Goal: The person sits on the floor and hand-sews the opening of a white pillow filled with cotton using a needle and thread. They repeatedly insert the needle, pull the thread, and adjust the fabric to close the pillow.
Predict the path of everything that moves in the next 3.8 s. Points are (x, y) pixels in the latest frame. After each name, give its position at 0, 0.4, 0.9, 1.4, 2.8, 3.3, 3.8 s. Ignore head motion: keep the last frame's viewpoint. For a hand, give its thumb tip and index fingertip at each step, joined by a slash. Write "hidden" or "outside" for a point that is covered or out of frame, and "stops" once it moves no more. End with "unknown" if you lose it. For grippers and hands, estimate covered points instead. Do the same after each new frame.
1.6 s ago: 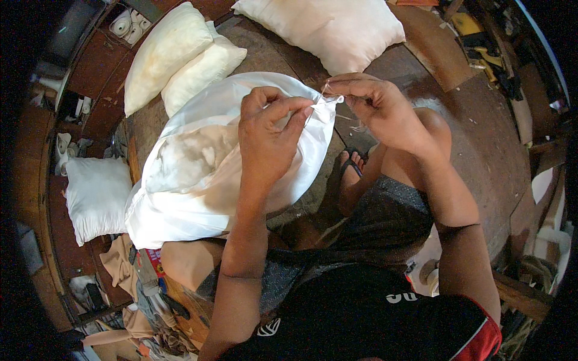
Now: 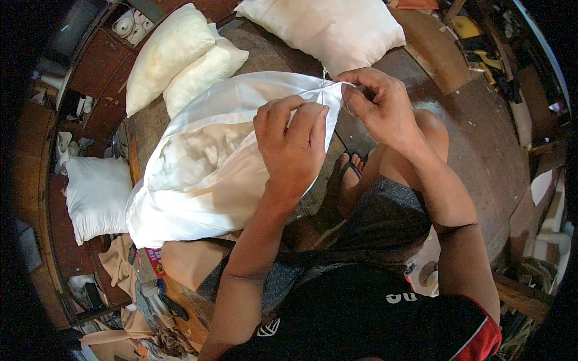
open white cotton-stuffed pillow: (224, 161) (230, 156) (235, 156) (234, 156) (234, 152) stops
sewing needle with thread: (323, 97) (184, 122) (61, 260) (77, 291) (355, 60) (357, 49) (357, 50)
left hand: (320, 114)/(316, 110) (134, 148)/(142, 132) (58, 271)/(58, 274) (68, 302)/(66, 307) (314, 116)/(310, 108) (309, 110)/(305, 104) (306, 101)/(302, 95)
right hand: (347, 91)/(341, 83) (350, 88)/(342, 87) (359, 70)/(351, 71) (363, 60)/(358, 64) (362, 64)/(355, 62) (370, 63)/(362, 63) (369, 66)/(361, 65)

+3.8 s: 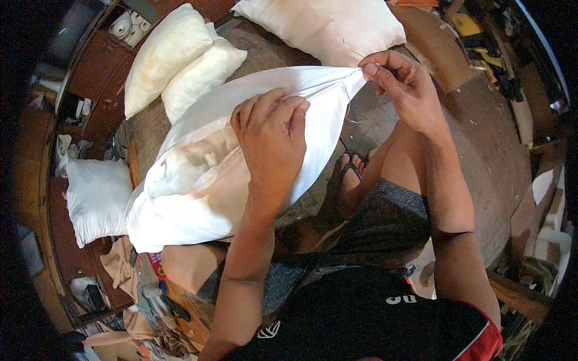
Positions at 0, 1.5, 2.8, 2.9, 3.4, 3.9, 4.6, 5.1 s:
open white cotton-stuffed pillow: (233, 158) (228, 166) (221, 170) stops
sewing needle with thread: (355, 52) (350, 87) (330, 96) (331, 95) (338, 93) (333, 100) (325, 107) (332, 102)
left hand: (303, 106)/(298, 100) (310, 112)/(303, 100) (311, 115)/(308, 108) (311, 117)/(308, 109) (307, 116)/(306, 110) stops
right hand: (367, 69)/(360, 68) (352, 87)/(348, 86) (352, 86)/(336, 84) (352, 88)/(337, 87) (357, 81)/(342, 84) (354, 88)/(341, 91) (345, 95)/(331, 101) (349, 88)/(334, 92)

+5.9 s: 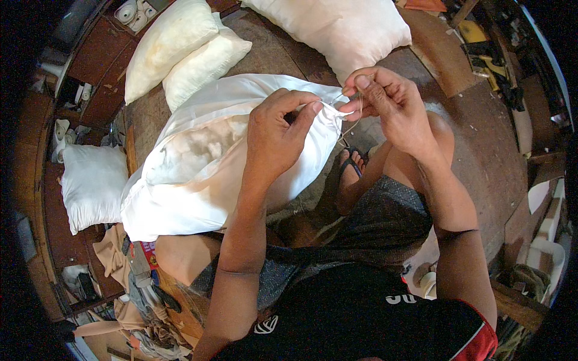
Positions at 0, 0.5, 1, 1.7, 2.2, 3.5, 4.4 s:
sewing needle with thread: (340, 96) (334, 99) (337, 91) (324, 98) (326, 282) (385, 54) (326, 83)
left hand: (317, 104)/(313, 102) (316, 106)/(313, 103) (311, 99)/(308, 96) (314, 97)/(312, 92) (298, 88)/(295, 88) (300, 92)/(296, 89) (307, 101)/(306, 94)
right hand: (360, 78)/(345, 85) (354, 80)/(339, 89) (360, 73)/(347, 61) (333, 117)/(330, 104) (333, 287)/(324, 279) (372, 57)/(366, 27) (343, 71)/(333, 73)

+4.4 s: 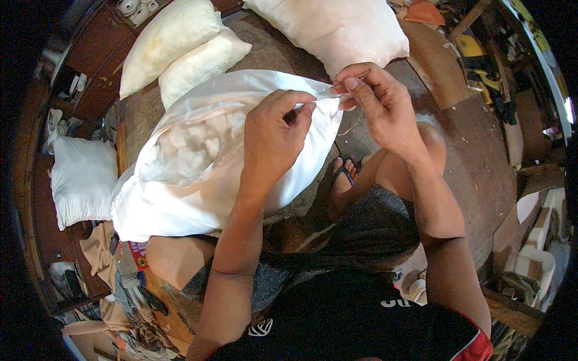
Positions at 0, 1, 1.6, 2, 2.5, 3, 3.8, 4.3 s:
sewing needle with thread: (332, 90) (330, 93) (328, 98) (324, 102) (320, 76) (311, 99) (420, 332) (406, 120)
left hand: (311, 107)/(310, 99) (308, 108)/(307, 103) (307, 105)/(307, 102) (309, 108)/(307, 102) (300, 96)/(297, 93) (307, 97)/(305, 93) (294, 90)/(292, 89) (306, 95)/(305, 91)
right hand: (350, 79)/(339, 80) (349, 85)/(336, 85) (345, 87)/(334, 94) (338, 92)/(326, 96) (347, 94)/(343, 81) (322, 104)/(327, 104) (503, 303)/(490, 315) (419, 114)/(413, 110)

